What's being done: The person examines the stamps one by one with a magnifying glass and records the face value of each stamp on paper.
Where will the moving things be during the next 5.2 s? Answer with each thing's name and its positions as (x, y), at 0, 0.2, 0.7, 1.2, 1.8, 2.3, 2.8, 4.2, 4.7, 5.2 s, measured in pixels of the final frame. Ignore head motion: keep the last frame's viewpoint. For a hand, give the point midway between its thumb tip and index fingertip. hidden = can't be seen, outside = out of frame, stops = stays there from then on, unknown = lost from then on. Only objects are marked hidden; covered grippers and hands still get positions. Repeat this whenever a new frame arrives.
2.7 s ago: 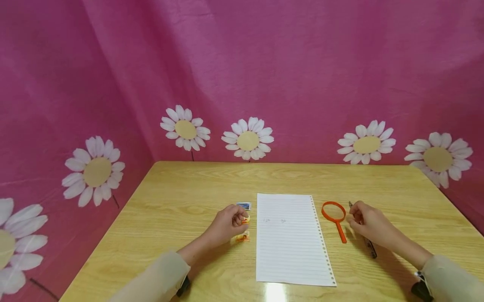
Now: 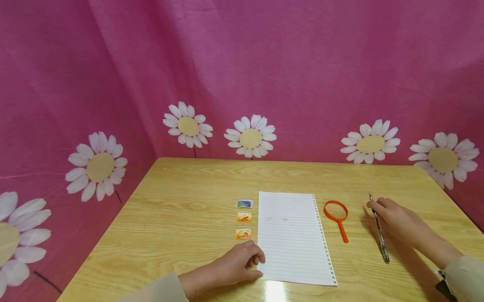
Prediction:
black and clear pen: (379, 227) (372, 227) (384, 206) (384, 200) (364, 211) (345, 209) (334, 209) (328, 210) stops
right hand: (371, 209) (366, 206) (360, 204) (351, 202) (335, 214) (319, 213) (312, 215) (307, 214) stops

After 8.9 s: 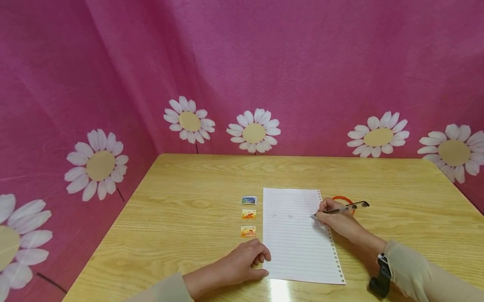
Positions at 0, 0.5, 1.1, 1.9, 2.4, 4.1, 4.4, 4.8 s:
black and clear pen: (341, 209) (342, 209) (342, 209) (344, 209) (349, 209) (399, 210) (408, 212) (412, 211)
right hand: (317, 210) (319, 212) (318, 212) (318, 210) (323, 208) (362, 206) (370, 207) (377, 203)

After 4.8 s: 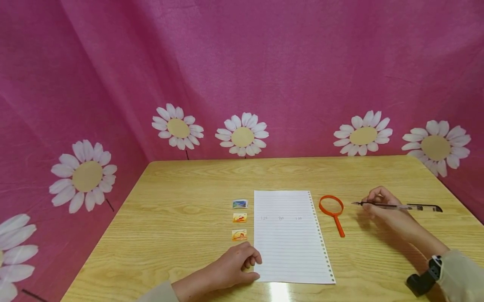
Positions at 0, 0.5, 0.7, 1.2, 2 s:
black and clear pen: (396, 206) (395, 206) (395, 206) (389, 210) (376, 217)

